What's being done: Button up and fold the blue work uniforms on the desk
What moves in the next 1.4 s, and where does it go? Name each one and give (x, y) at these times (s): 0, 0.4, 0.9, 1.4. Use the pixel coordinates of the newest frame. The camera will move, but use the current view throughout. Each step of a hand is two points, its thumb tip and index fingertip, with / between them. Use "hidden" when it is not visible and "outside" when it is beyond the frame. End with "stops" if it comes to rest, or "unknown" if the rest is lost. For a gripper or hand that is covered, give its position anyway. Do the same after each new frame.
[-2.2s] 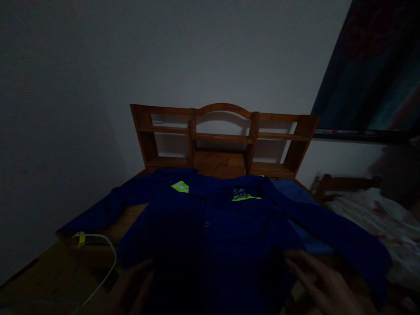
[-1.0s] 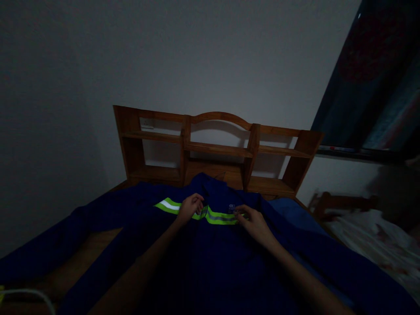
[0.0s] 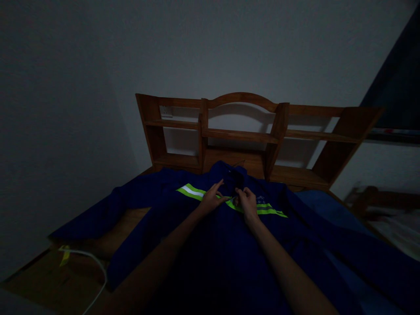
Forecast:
left hand: (227, 198)/(224, 180) (220, 200)/(226, 189) (220, 191)/(223, 189) (227, 201)/(225, 192)
right hand: (237, 188)/(241, 194) (229, 193)/(227, 194) (225, 202)/(226, 193) (228, 199)/(227, 193)

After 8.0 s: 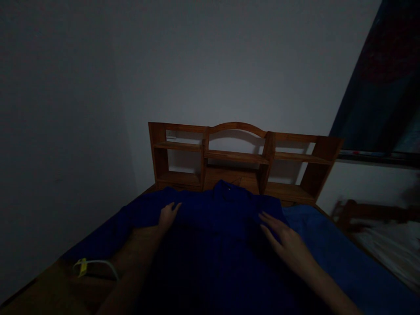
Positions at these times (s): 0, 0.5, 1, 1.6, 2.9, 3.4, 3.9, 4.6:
dark blue work jacket with reflective stripe: (217, 245) (221, 252) (220, 251) (221, 251) hidden (225, 260) (231, 256) (227, 263)
right hand: (264, 233)/(260, 222) (267, 232)/(272, 220) (238, 233)/(239, 217) (200, 230)/(202, 216) unknown

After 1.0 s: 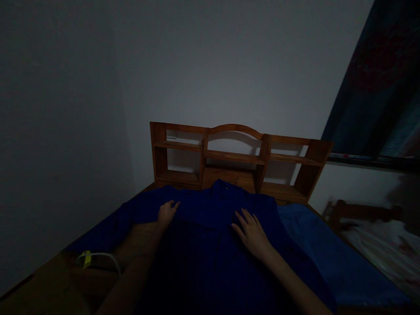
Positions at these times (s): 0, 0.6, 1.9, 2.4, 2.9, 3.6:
dark blue work jacket with reflective stripe: (218, 245) (219, 245) hidden (223, 247) (228, 249) (224, 255)
right hand: (235, 226)/(236, 213) (200, 224)/(202, 212) unknown

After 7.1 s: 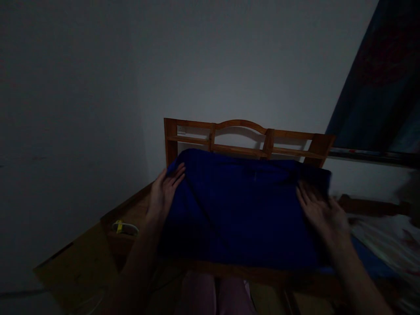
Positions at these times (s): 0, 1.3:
dark blue work jacket with reflective stripe: (243, 212) (233, 218)
left hand: (165, 173)/(177, 169) (189, 190)/(186, 189)
right hand: (315, 189)/(303, 180) (274, 189)/(272, 188)

